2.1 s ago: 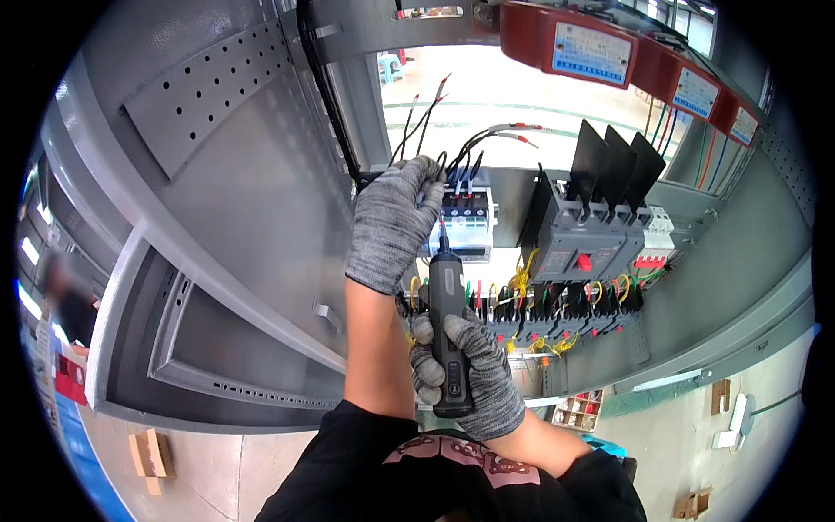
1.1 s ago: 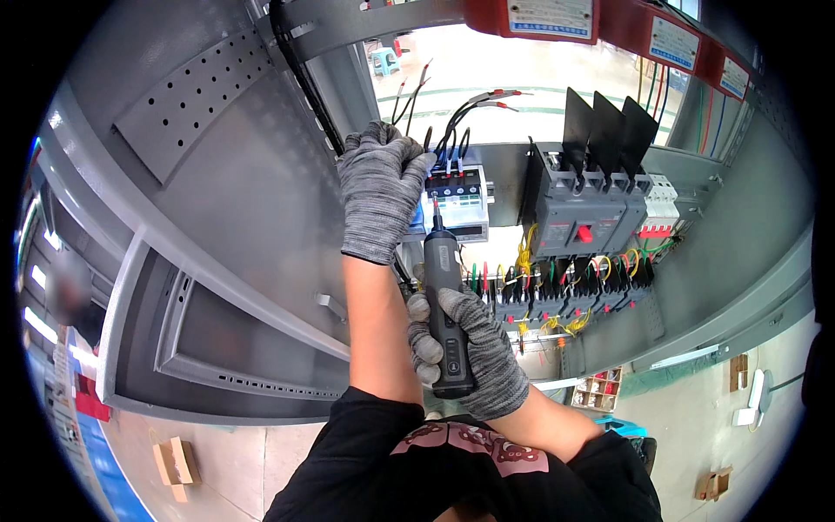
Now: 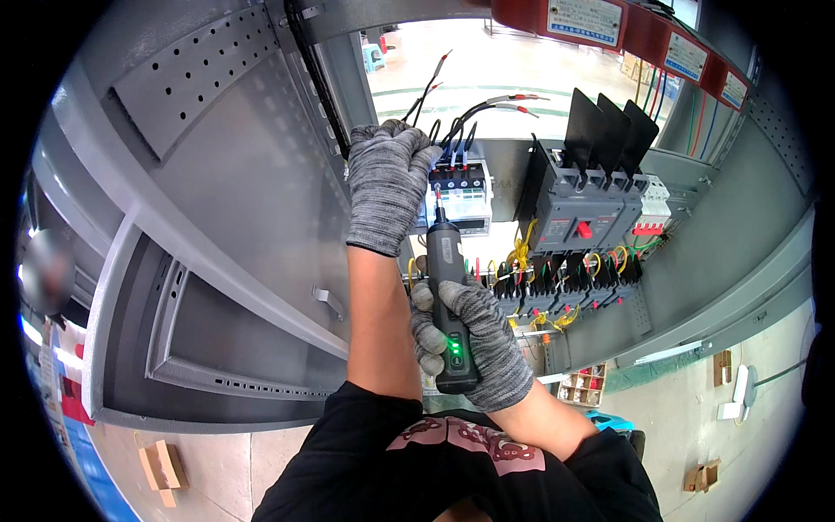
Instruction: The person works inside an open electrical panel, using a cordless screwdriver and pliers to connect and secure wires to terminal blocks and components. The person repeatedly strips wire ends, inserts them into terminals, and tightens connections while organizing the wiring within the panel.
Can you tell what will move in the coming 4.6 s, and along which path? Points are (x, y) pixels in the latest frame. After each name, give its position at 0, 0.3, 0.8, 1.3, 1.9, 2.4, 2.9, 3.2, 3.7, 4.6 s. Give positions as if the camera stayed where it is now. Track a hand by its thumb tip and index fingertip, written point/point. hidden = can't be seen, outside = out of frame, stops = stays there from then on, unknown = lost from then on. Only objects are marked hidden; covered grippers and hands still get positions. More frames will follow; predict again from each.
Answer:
short looped black wire: (436, 128) (436, 129) (440, 131) (435, 141) (433, 143) (433, 145) (423, 149) (425, 151) (430, 144) (439, 132)
left hand: (439, 153)/(420, 141) (437, 153)/(419, 142) (444, 154)/(426, 142) (429, 164)/(424, 150) (427, 165)/(422, 152) (431, 169)/(422, 156) (430, 169)/(419, 156) (432, 170)/(423, 159) (416, 189)/(413, 172) (438, 155)/(428, 142)
right hand: (449, 284)/(425, 293) (438, 284)/(422, 292) (426, 290)/(423, 284) (417, 314)/(418, 300) (417, 317)/(423, 294) (426, 328)/(432, 295) (429, 332)/(427, 290) (431, 331)/(427, 289) (434, 320)/(430, 294) (463, 305)/(443, 308)

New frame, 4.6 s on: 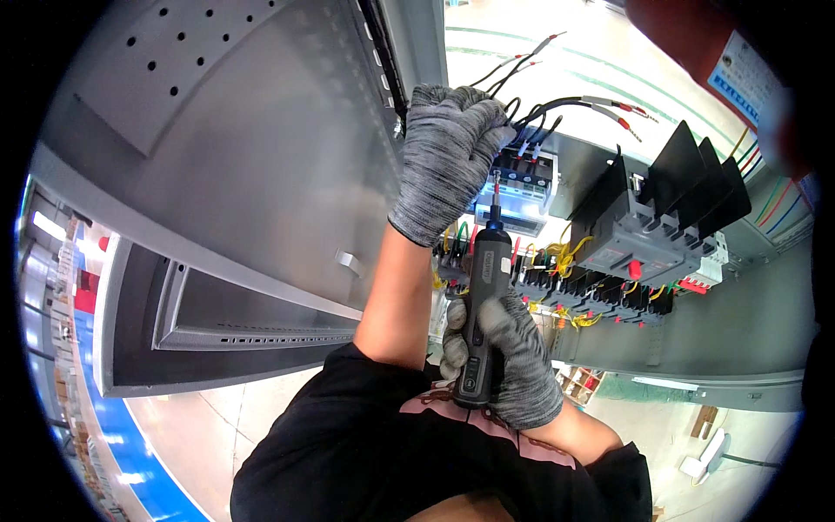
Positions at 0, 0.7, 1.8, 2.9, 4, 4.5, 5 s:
black cordless screwdriver: (485, 307) (476, 306) (470, 302) (466, 306) (481, 277) (498, 291) (469, 296)
short looped black wire: (513, 107) (497, 116) (491, 116) (493, 118) (517, 110) (521, 99) (521, 99)
left hand: (505, 133)/(498, 116) (490, 142)/(487, 122) (486, 144)/(482, 123) (489, 146)/(485, 131) (509, 135)/(501, 117) (516, 126)/(501, 106) (516, 126)/(502, 104)
right hand: (484, 316)/(465, 306) (454, 333)/(453, 305) (448, 311)/(438, 306) (442, 305)/(442, 291) (461, 290)/(505, 233) (474, 290)/(527, 223) (436, 277)/(473, 229)

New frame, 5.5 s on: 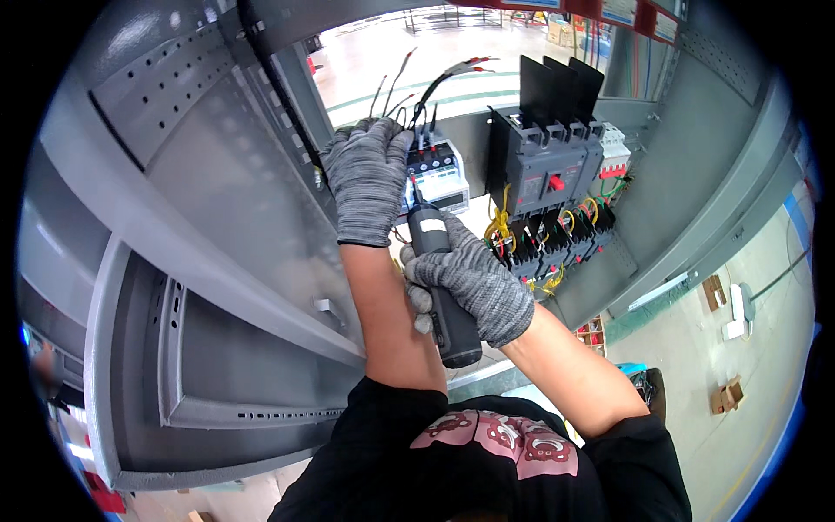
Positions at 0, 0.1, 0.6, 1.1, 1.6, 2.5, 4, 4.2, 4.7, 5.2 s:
black cordless screwdriver: (441, 277) (448, 275) (459, 272) (444, 276) (515, 355) (549, 350) (517, 379) (526, 365) (525, 332) (481, 289)
short looped black wire: (402, 115) (412, 112) (423, 114) (411, 114) hidden hidden hidden hidden hidden (399, 121)
left hand: (410, 134)/(391, 127) (411, 134)/(394, 128) (424, 133)/(410, 125) (415, 134)/(398, 127) (406, 136)/(393, 126) (375, 114)/(372, 116) (421, 91)/(412, 80) (433, 92)/(422, 72) (425, 91)/(416, 73) (390, 191)/(381, 175)
right hand: (411, 269)/(410, 225) (415, 274)/(415, 224) (432, 282)/(436, 213) (418, 275)/(422, 218) (498, 364)/(488, 325) (551, 372)/(521, 343) (523, 402)/(511, 391) (530, 386)/(516, 374) (538, 347)/(511, 322) (491, 307)/(468, 275)

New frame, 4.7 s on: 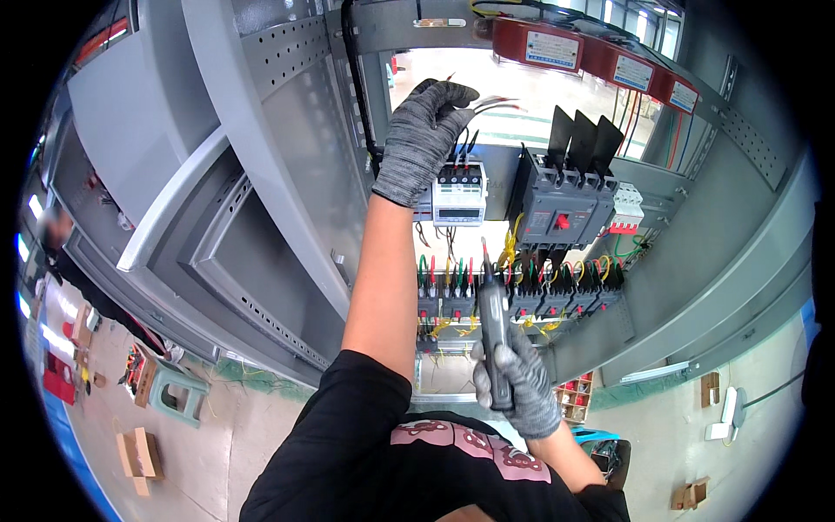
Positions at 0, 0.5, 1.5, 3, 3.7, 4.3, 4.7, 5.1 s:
black cordless screwdriver: (496, 337) (468, 285) (463, 274) (457, 277) (455, 271) (451, 273) stops
left hand: (467, 115)/(465, 99) (421, 190)/(417, 175) (448, 222)/(431, 185) stops
right hand: (501, 350)/(488, 327) (470, 300)/(463, 273) (474, 284)/(458, 266) (463, 296)/(448, 288) (463, 285)/(447, 280) (454, 288)/(446, 273) (455, 298)/(443, 289) (450, 294)/(441, 282)

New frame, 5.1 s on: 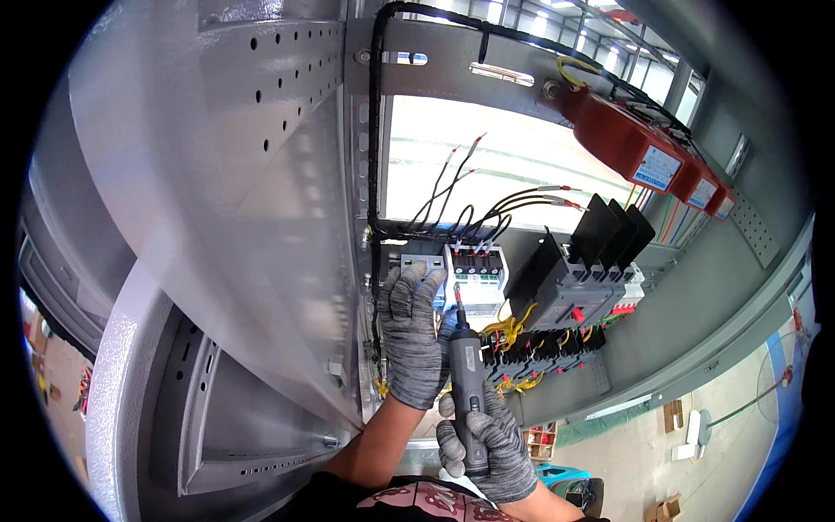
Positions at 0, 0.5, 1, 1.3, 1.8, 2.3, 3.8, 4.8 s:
black cordless screwdriver: (468, 393) (472, 390) (472, 387) (470, 388) (466, 390) (470, 392) (478, 390) (482, 459)
right hand: (475, 415)/(457, 393) (485, 410)/(461, 391) (486, 409)/(456, 401) (484, 410)/(455, 399) (468, 417)/(449, 401) (473, 424)/(454, 400) (486, 416)/(464, 396) (484, 484)/(477, 439)

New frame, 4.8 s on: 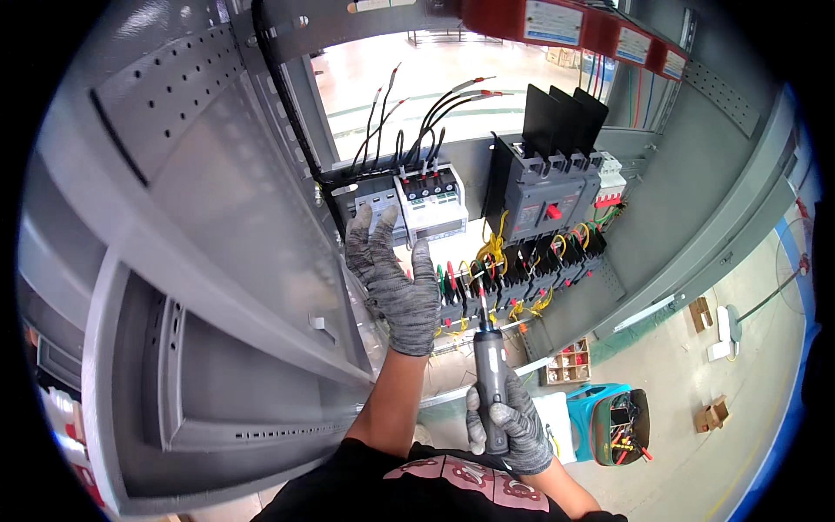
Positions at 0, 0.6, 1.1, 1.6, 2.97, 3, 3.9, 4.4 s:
black cordless screwdriver: (492, 384) (541, 418) (538, 415) (530, 406) (558, 181) (558, 181) (530, 184) (544, 145)
bunch of black wires with red ferrules: (445, 102) (445, 102) (416, 88) (414, 85) (475, 184) (475, 184) (463, 195) (435, 203)
left hand: (422, 242)/(395, 212) (411, 130)/(398, 108) (400, 116)/(387, 105) (407, 101)/(389, 92) (450, 186)/(455, 169) (451, 186)/(455, 170) (435, 203)/(443, 187) (421, 193)/(430, 175)
right hand: (498, 410)/(485, 365) (545, 439)/(530, 402) (546, 435)/(526, 403) (534, 428)/(517, 394) (506, 203)/(541, 189) (506, 203)/(540, 189) (488, 218)/(506, 198) (490, 172)/(521, 130)

